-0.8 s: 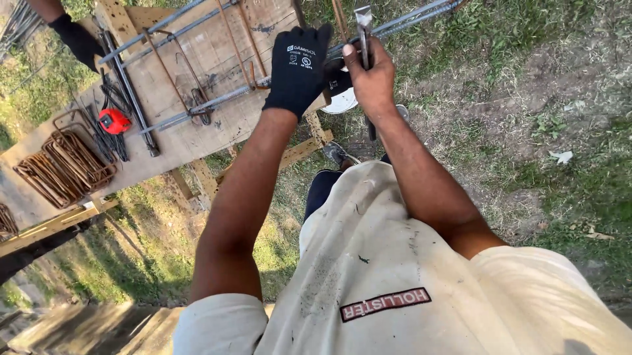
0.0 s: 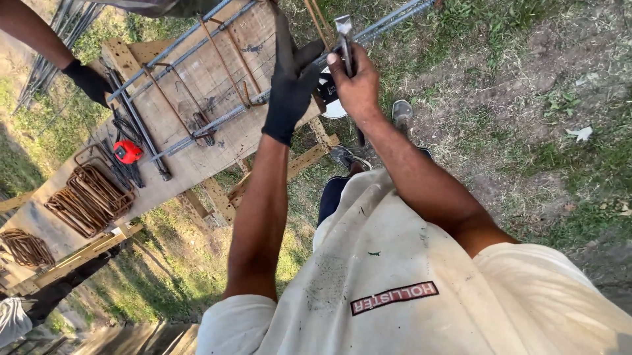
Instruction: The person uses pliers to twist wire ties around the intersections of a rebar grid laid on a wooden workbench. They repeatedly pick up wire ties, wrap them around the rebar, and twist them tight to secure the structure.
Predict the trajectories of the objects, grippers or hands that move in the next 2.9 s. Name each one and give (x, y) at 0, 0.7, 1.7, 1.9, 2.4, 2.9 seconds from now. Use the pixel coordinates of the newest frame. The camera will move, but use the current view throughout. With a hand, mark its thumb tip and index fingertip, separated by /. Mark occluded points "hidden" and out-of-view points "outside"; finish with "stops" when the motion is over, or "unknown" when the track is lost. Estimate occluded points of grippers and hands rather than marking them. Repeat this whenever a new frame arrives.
long steel tying pliers: (353, 78) (365, 87) (385, 101) (376, 78) (400, 137) (373, 117)
thin wire tie: hidden (334, 77) (338, 91) (336, 78) hidden hidden
left hand: (322, 65)/(283, 19) (320, 80)/(333, 56) (336, 55)/(351, 71) (339, 53)/(351, 76) (336, 57)/(346, 87) (338, 59)/(344, 99)
right hand: (331, 60)/(338, 58) (350, 78)/(342, 63) (360, 84)/(365, 85) (344, 69)/(357, 59) (388, 137)/(388, 129) (361, 123)/(363, 107)

